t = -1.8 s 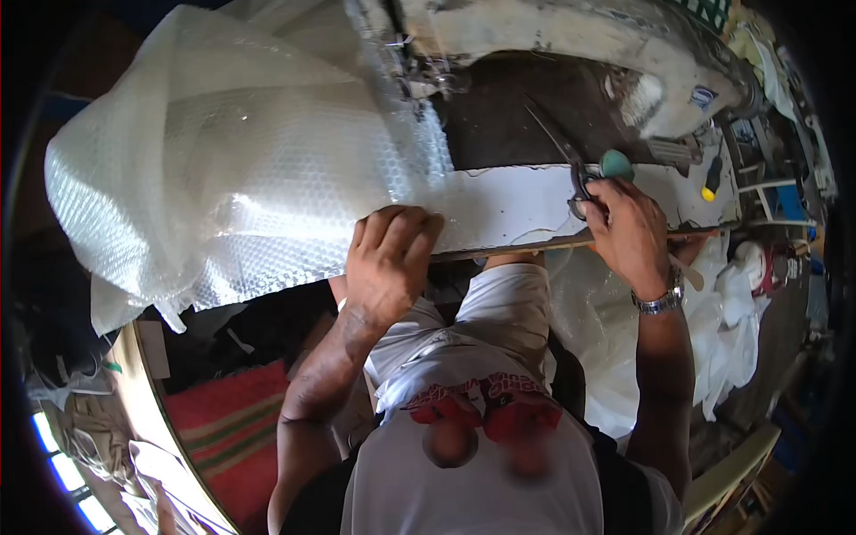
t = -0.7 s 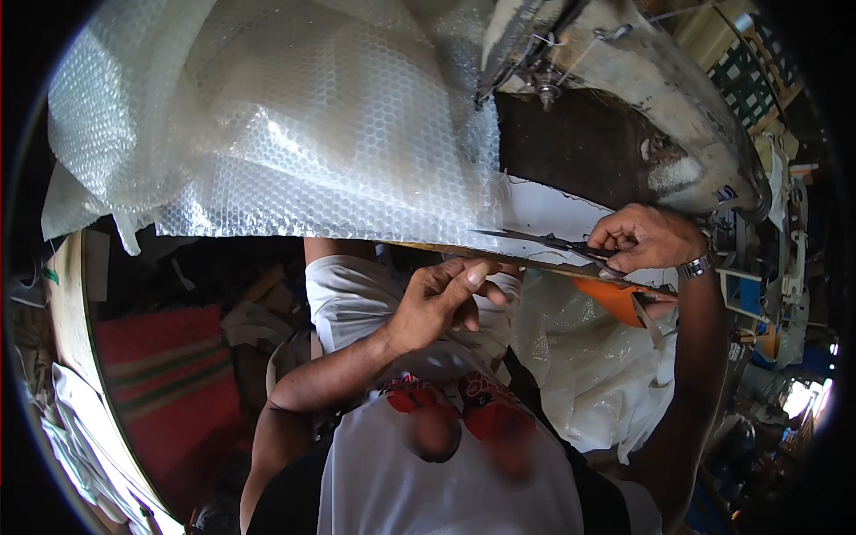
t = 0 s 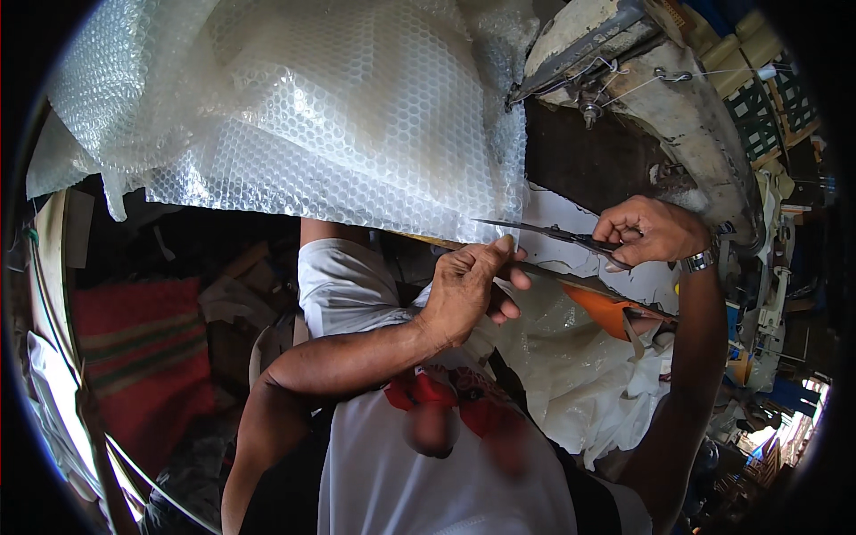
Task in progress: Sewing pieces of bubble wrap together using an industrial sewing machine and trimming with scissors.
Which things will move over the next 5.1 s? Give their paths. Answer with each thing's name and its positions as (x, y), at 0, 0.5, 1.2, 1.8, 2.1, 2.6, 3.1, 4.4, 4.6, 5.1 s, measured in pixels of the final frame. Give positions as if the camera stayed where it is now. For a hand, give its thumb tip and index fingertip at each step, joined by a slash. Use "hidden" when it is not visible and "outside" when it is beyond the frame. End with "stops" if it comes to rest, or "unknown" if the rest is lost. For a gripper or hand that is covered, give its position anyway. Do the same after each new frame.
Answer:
black-handled metal scissors: (558, 234) (536, 233) (512, 225) (423, 207) (379, 203) (347, 199) (340, 213) (189, 200) (182, 194) (224, 206)
large bubble wrap sheet: (301, 114) (286, 118) (261, 122) (206, 128) (169, 127) (166, 99) (141, 117) (86, 143) (85, 143) (83, 151)
left hand: (501, 236)/(519, 261) (499, 246)/(515, 271) (490, 265)/(500, 288) (444, 313)/(433, 322) (423, 341)/(421, 342) (279, 239)/(295, 222) (254, 228)/(285, 232) (254, 265)/(260, 264) (255, 267)/(258, 267) (246, 273)/(251, 271)
right hand: (613, 265)/(602, 254) (590, 269)/(581, 258) (566, 268)/(564, 254) (483, 258)/(488, 238) (440, 241)/(437, 237) (401, 265)/(405, 241) (385, 282)/(396, 257) (203, 241)/(219, 225) (194, 238)/(216, 223) (230, 263)/(263, 246)

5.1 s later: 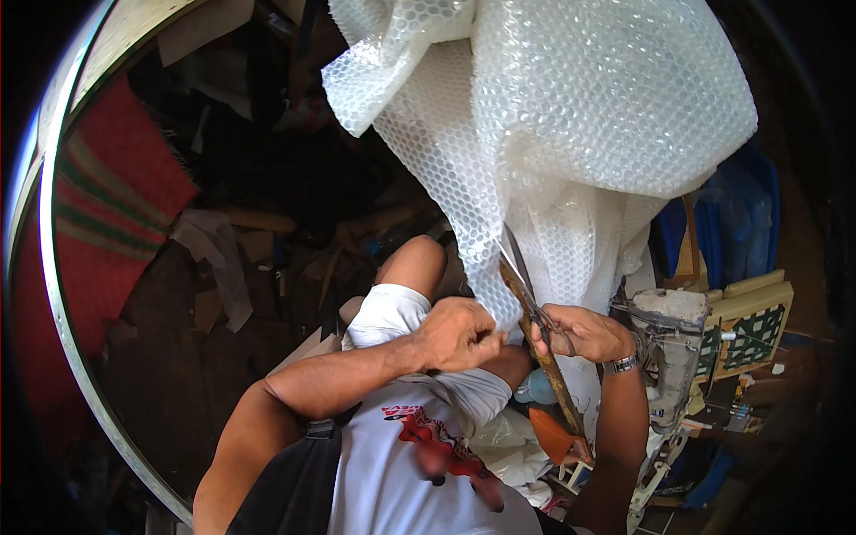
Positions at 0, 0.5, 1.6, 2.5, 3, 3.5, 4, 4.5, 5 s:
black-handled metal scissors: (526, 293) (503, 254) (442, 208) (471, 275) (635, 170) (482, 289) (409, 242) (369, 206) (378, 224)
large bubble wrap sheet: (548, 134) (559, 127) (543, 88) (573, 94) (522, 105) (502, 106) (479, 93) (472, 93) (492, 78)
left hand: (496, 342)/(483, 337) (450, 354)/(431, 340) (414, 288)/(421, 283) outside outside (363, 206)/(341, 179) (336, 217)/(348, 220) (322, 251)/(341, 245) (234, 150)/(196, 117)
right hand: (544, 347)/(537, 340) (506, 318)/(524, 313) (443, 261)/(463, 267) (503, 328)/(512, 313) (616, 196)/(607, 214) (511, 370)/(517, 355) (413, 288)/(453, 287) (390, 258)/(422, 250) (394, 278)/(434, 259)

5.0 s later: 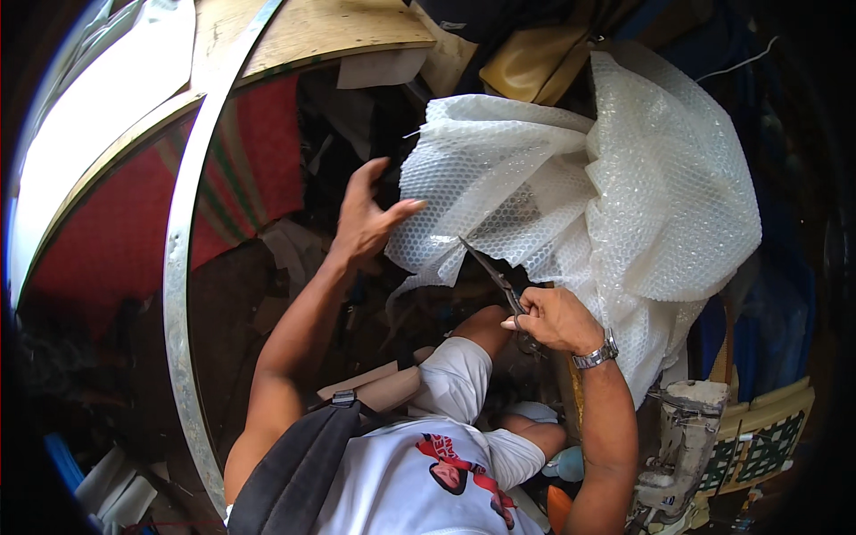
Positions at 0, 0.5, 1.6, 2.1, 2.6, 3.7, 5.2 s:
black-handled metal scissors: (503, 284) (499, 314) (512, 297) (493, 267) (482, 282) (455, 277) (394, 301)
large bubble wrap sheet: (595, 201) (597, 196) (581, 197) (580, 191) (577, 194) (574, 198) (575, 254)
left hand: (417, 198)/(382, 158) (384, 69)/(370, 60) (447, 261)/(449, 242) (433, 270)/(437, 266) (422, 281)/(428, 274) (383, 257)/(385, 249) (377, 341)/(376, 343)
right hand: (506, 323)/(535, 316) (515, 364)/(541, 352) (515, 344)/(538, 338) (490, 301)/(524, 295) (478, 315)/(517, 303) (466, 311)/(484, 298) (411, 342)/(425, 330)

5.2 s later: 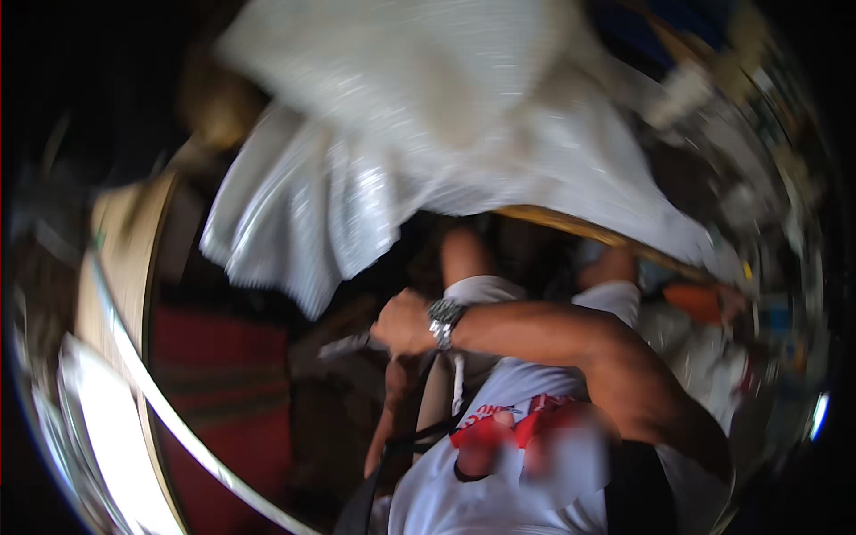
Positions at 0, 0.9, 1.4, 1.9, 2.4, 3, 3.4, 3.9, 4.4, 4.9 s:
black-handled metal scissors: (356, 344) (708, 248) (700, 230) stops
large bubble wrap sheet: (428, 134) (498, 96) (485, 96) (530, 217) (502, 190) (511, 143) (579, 140) (533, 145) (532, 138) (542, 141)
left hand: (411, 351)/(413, 353) (461, 150)/(437, 147) (492, 3)/outside (410, 481)/(385, 445) (520, 84)/(487, 75) (526, 57)/(513, 31) (675, 242)/(639, 209) (675, 183)/(655, 157) (672, 192)/(667, 161) (656, 221)/(668, 208)
right hand: (398, 356)/(399, 335) (709, 262)/(718, 266) (701, 294)/(703, 281) (635, 310)/(605, 318) (616, 292)/(610, 284) (607, 291)/(598, 295) (631, 278)/(623, 237) (546, 241)/(545, 207) (528, 247)/(527, 220) (540, 255)/(538, 231)

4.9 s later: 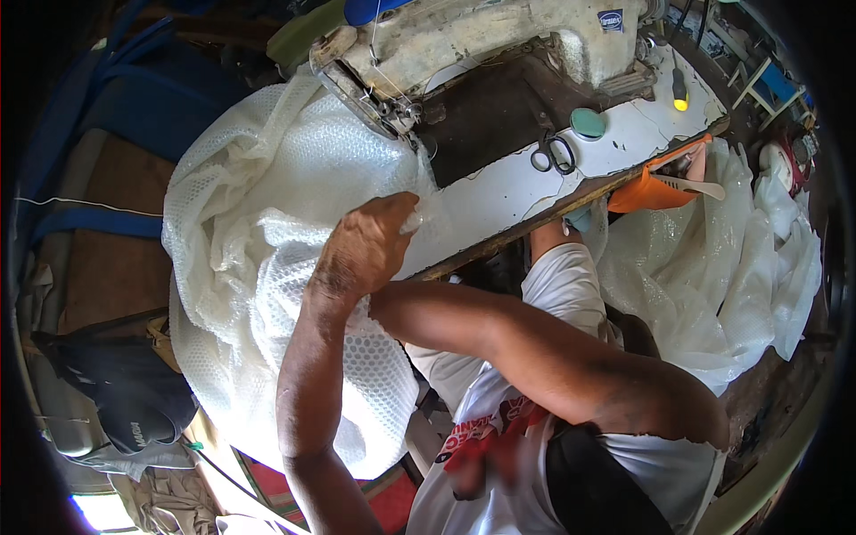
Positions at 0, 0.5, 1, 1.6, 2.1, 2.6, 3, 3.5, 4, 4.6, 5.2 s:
large bubble wrap sheet: (294, 254) (305, 246) (309, 241) (307, 246) (306, 239) (307, 226) (301, 232) (300, 250) (312, 211) (304, 201) (302, 207)
left hand: (406, 232)/(414, 200) (418, 255)/(427, 237) (435, 244)/(437, 219) (446, 269)/(445, 241) (444, 260)/(431, 211) (439, 268)/(429, 219) (443, 273)/(430, 213) (380, 107)/(385, 94) (381, 133)/(385, 107) (368, 112)/(370, 95) (363, 96)/(360, 86)
right hand: (355, 334)/(344, 317) (382, 348)/(372, 333) (409, 353)/(399, 343) (455, 265)/(433, 238) (470, 242)/(450, 215) (466, 241)/(445, 220) (469, 235)/(449, 215) (465, 238)/(438, 214) (468, 231)/(448, 205) (452, 216)/(430, 188) (438, 192)/(422, 160)

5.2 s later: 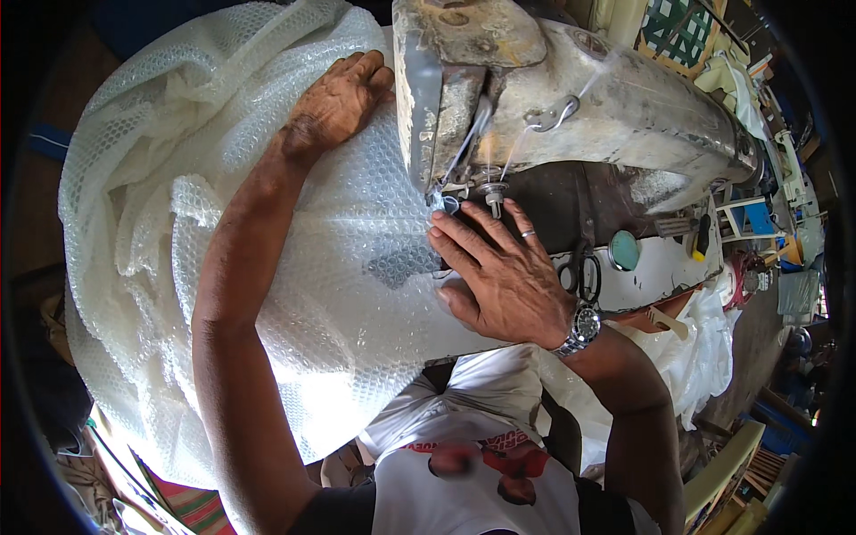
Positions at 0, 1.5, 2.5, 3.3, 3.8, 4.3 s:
large bubble wrap sheet: (247, 241) (236, 262) (237, 322) (96, 326) (152, 244) (175, 243)
left hand: (387, 93)/(388, 77) (375, 81)/(369, 65) (404, 526)/(410, 518) unknown
right hand: (448, 293)/(439, 237) (763, 184)/(752, 173) (388, 449)/(367, 400) (304, 387)/(301, 370) (257, 328)/(255, 316) (315, 400)/(302, 386)

